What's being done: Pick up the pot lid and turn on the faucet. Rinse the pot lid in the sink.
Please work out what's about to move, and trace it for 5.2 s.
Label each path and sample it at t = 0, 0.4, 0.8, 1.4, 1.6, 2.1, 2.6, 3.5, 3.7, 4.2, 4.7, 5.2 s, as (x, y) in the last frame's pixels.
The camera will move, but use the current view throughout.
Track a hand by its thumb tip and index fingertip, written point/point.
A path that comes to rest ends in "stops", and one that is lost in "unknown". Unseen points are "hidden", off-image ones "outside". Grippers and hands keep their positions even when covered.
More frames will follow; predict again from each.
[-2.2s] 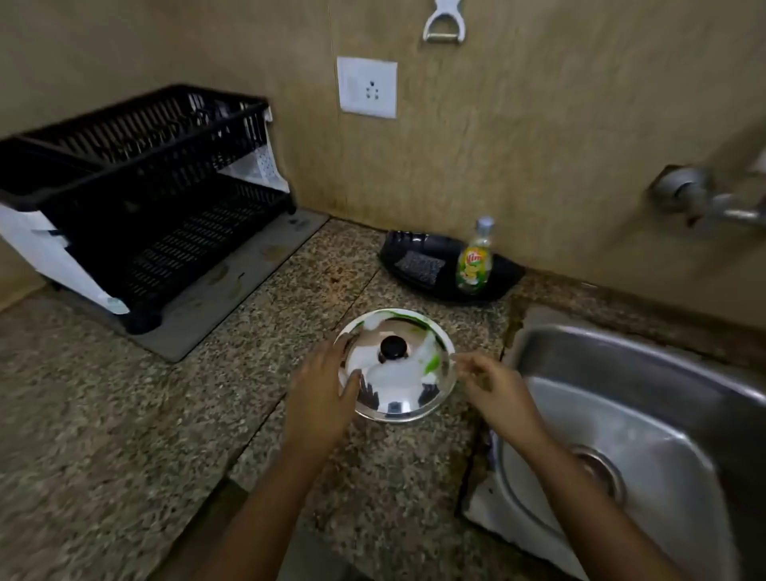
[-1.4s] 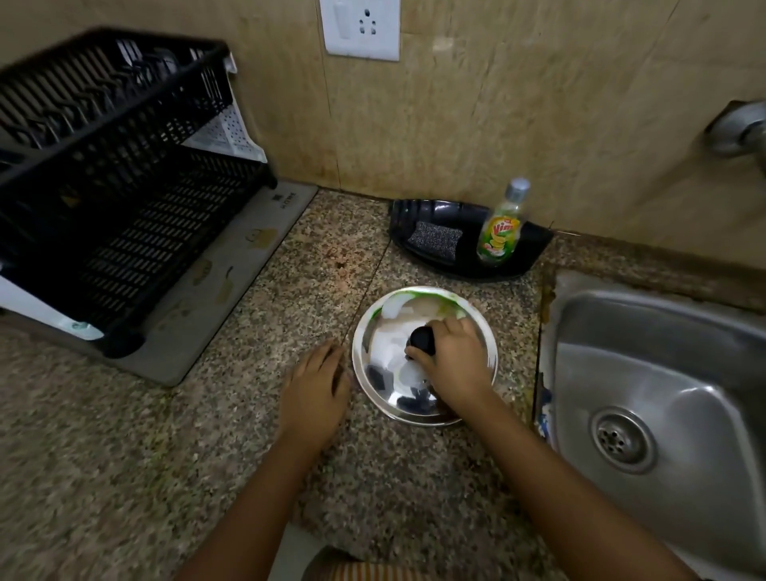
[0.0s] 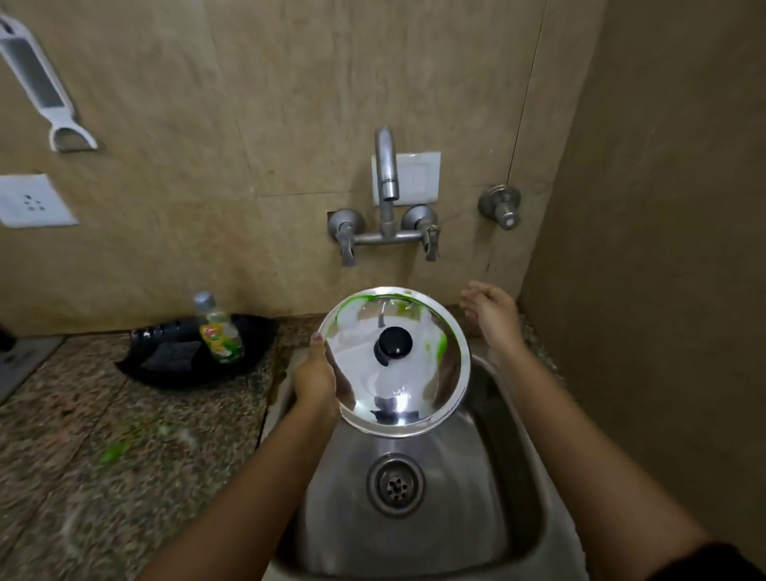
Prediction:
steel pot lid with black knob: (394, 361) (394, 335) (388, 340) (365, 327) (365, 326) (387, 328) (401, 347) (402, 342) (400, 344) (399, 326) (394, 357) (402, 331)
metal faucet lever handle: (431, 243) (431, 241) (433, 238) (435, 242) (435, 242) (435, 242) (435, 242) (435, 242) (435, 242) (435, 242) (435, 242) (439, 229)
left hand: (320, 334)/(336, 343) (323, 304)/(340, 319) (320, 307)/(337, 317) (300, 311)/(318, 322) (301, 314)/(321, 324) (323, 313)/(345, 326) (353, 301)/(366, 322) (356, 296)/(370, 319) (352, 296)/(367, 321) (338, 294)/(357, 311) (340, 306)/(358, 318) (339, 288)/(357, 306)
right hand: (468, 294)/(465, 289) (423, 233)/(424, 249) (427, 224)/(424, 254) (397, 324)/(412, 289) (368, 366)/(388, 310) (359, 379)/(342, 358) (379, 306)/(369, 295) (392, 303)/(406, 287) (384, 309)/(407, 278) (357, 377)/(347, 336) (386, 301)/(372, 281) (441, 227)/(451, 221)

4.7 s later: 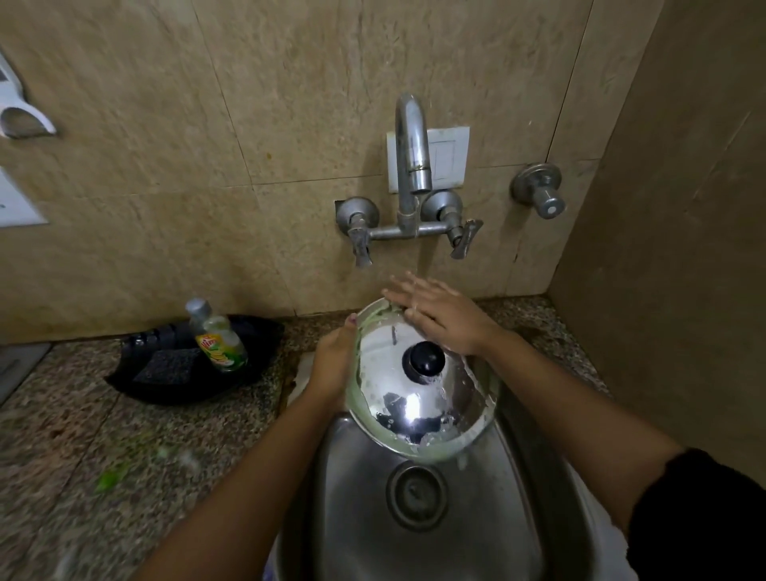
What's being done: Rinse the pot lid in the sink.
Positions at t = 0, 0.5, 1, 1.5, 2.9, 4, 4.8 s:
steel pot lid with black knob: (423, 379) (432, 351) (434, 360) (432, 358) (418, 363) (397, 351) (397, 364)
metal faucet lever handle: (466, 238) (470, 223) (463, 239) stops
left hand: (355, 315)/(376, 329) (354, 296)/(375, 315) (356, 310)/(379, 328) (357, 306)/(378, 326) (352, 311)/(368, 333) (321, 323)/(343, 337) (322, 331)/(340, 349)
right hand: (408, 308)/(390, 284) (473, 221)/(482, 211) (462, 210)/(453, 242) (415, 286)/(452, 254) (405, 306)/(392, 293) (416, 379)/(415, 335) (442, 414)/(422, 372)

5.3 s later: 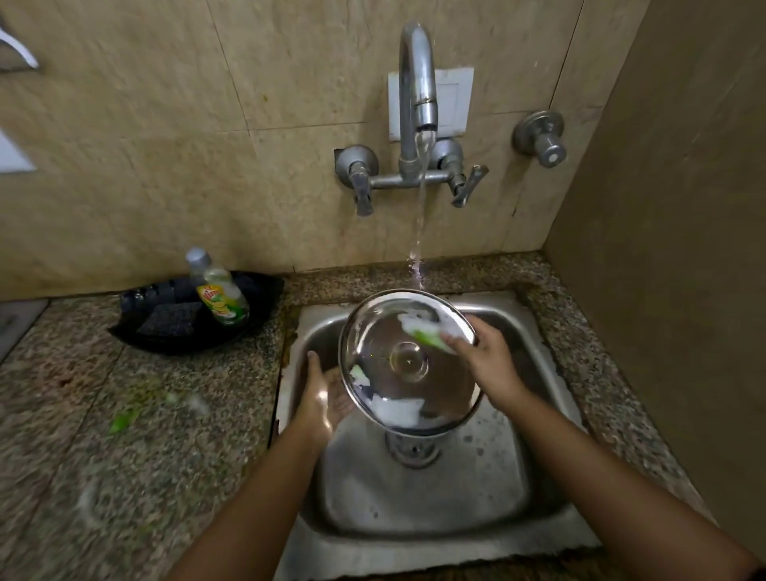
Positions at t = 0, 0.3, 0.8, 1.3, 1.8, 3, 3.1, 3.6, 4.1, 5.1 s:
steel pot lid with black knob: (409, 362) (409, 377) (415, 361) (412, 363) (403, 367) (422, 384) (417, 383) (402, 360) (411, 374) (407, 354)
left hand: (315, 351)/(361, 364) (341, 346)/(374, 353) (355, 342)/(378, 350) (355, 340)/(373, 348) (347, 343)/(366, 353) (396, 359)/(392, 354) (394, 357)/(394, 353) (379, 326)/(377, 323) (396, 341)/(397, 331) (383, 323)/(385, 319)
right hand: (443, 334)/(439, 319) (456, 344)/(445, 350) (377, 378)/(372, 339) (379, 397)/(370, 360) (399, 401)/(391, 364) (388, 315)/(393, 321) (366, 331)/(378, 337) (388, 295)/(409, 309) (374, 320)/(398, 328) (401, 292)/(412, 310)

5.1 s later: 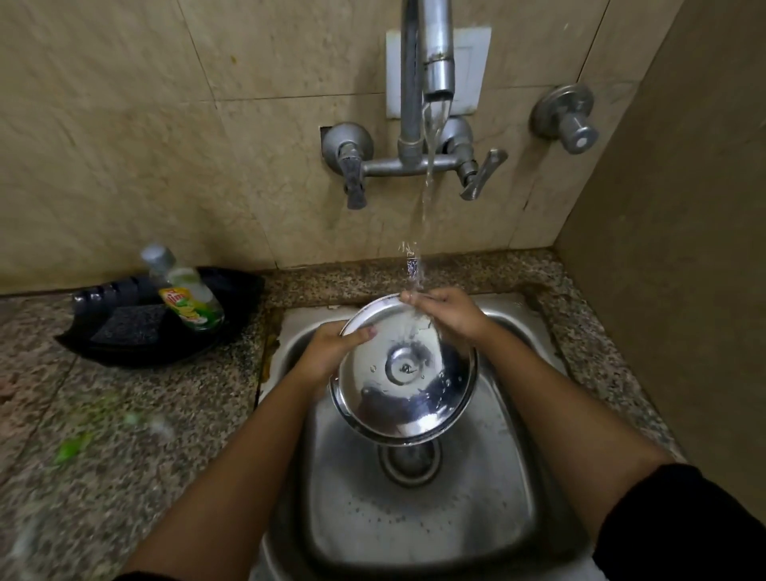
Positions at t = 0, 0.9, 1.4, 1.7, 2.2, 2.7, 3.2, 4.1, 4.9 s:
steel pot lid with black knob: (405, 369) (406, 390) (396, 371) (421, 371) (417, 371) (413, 395) (409, 380) (412, 362) (410, 367)
left hand: (377, 334)/(379, 327) (358, 342)/(368, 344) (327, 332)/(348, 343) (348, 335)/(369, 345) (346, 333)/(366, 346) (349, 341)/(368, 354) (345, 331)/(362, 346) (373, 322)/(374, 338) (374, 315)/(380, 328)
right hand: (398, 298)/(411, 317) (417, 308)/(431, 329) (414, 403)/(414, 357) (363, 347)/(368, 303) (389, 332)/(401, 289) (440, 425)/(415, 411) (437, 317)/(443, 339) (408, 287)/(418, 294) (391, 294)/(413, 303)

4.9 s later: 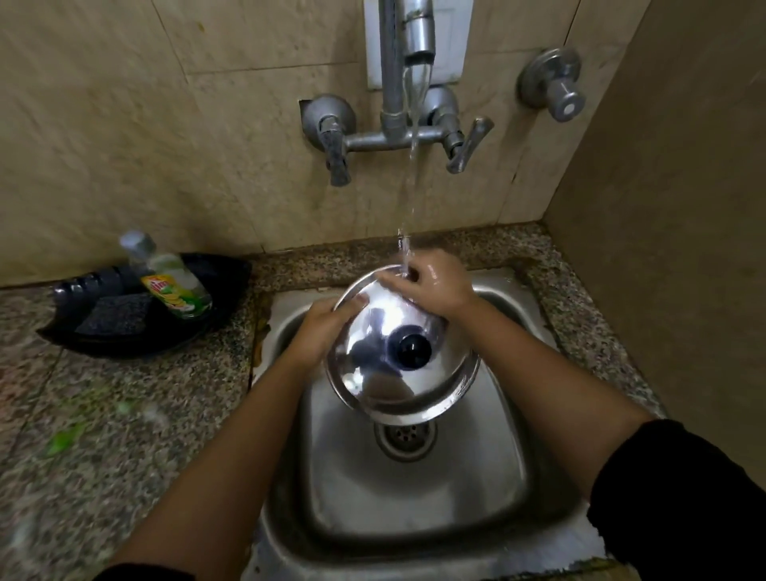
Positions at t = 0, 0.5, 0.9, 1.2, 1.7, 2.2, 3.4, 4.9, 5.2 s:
steel pot lid with black knob: (402, 345) (402, 339) (413, 324) (387, 319) (432, 330) (367, 281) (410, 336) (382, 314) (380, 349)
left hand: (364, 294)/(371, 307) (337, 286)/(357, 306) (348, 284)/(368, 300) (315, 277)/(334, 297) (373, 276)/(381, 305) (285, 273)/(309, 283) (346, 295)/(371, 306) (309, 275)/(334, 290) (318, 303)/(342, 325)
right hand: (380, 272)/(403, 281) (410, 282)/(412, 245) (373, 322)/(376, 280) (453, 353)/(437, 321) (480, 280)/(476, 265) (447, 291)/(434, 266) (437, 289)/(436, 282) (423, 341)/(427, 286) (446, 327)/(431, 319)

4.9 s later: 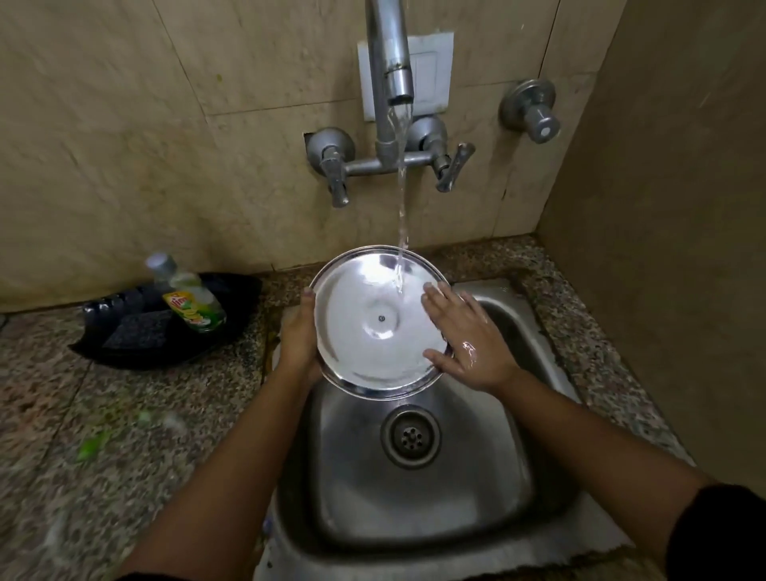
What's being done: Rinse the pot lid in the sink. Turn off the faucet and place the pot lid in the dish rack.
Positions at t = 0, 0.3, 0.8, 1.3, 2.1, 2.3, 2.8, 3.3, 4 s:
steel pot lid with black knob: (382, 322) (381, 354) (408, 323) (390, 302) (397, 309) (401, 308) (228, 291) outside outside
left hand: (314, 288)/(337, 301) (323, 314)/(346, 335) (349, 284)/(355, 294) (319, 264)/(325, 287) (302, 304)/(321, 298) (304, 320)/(324, 312) (108, 312)/(119, 294) outside outside
right hand: (421, 346)/(424, 295) (440, 330)/(427, 324) (456, 280)/(451, 280) (443, 173)/(452, 163) (465, 276)/(447, 279) (466, 268)/(449, 273) (321, 261)/(305, 272) outside outside

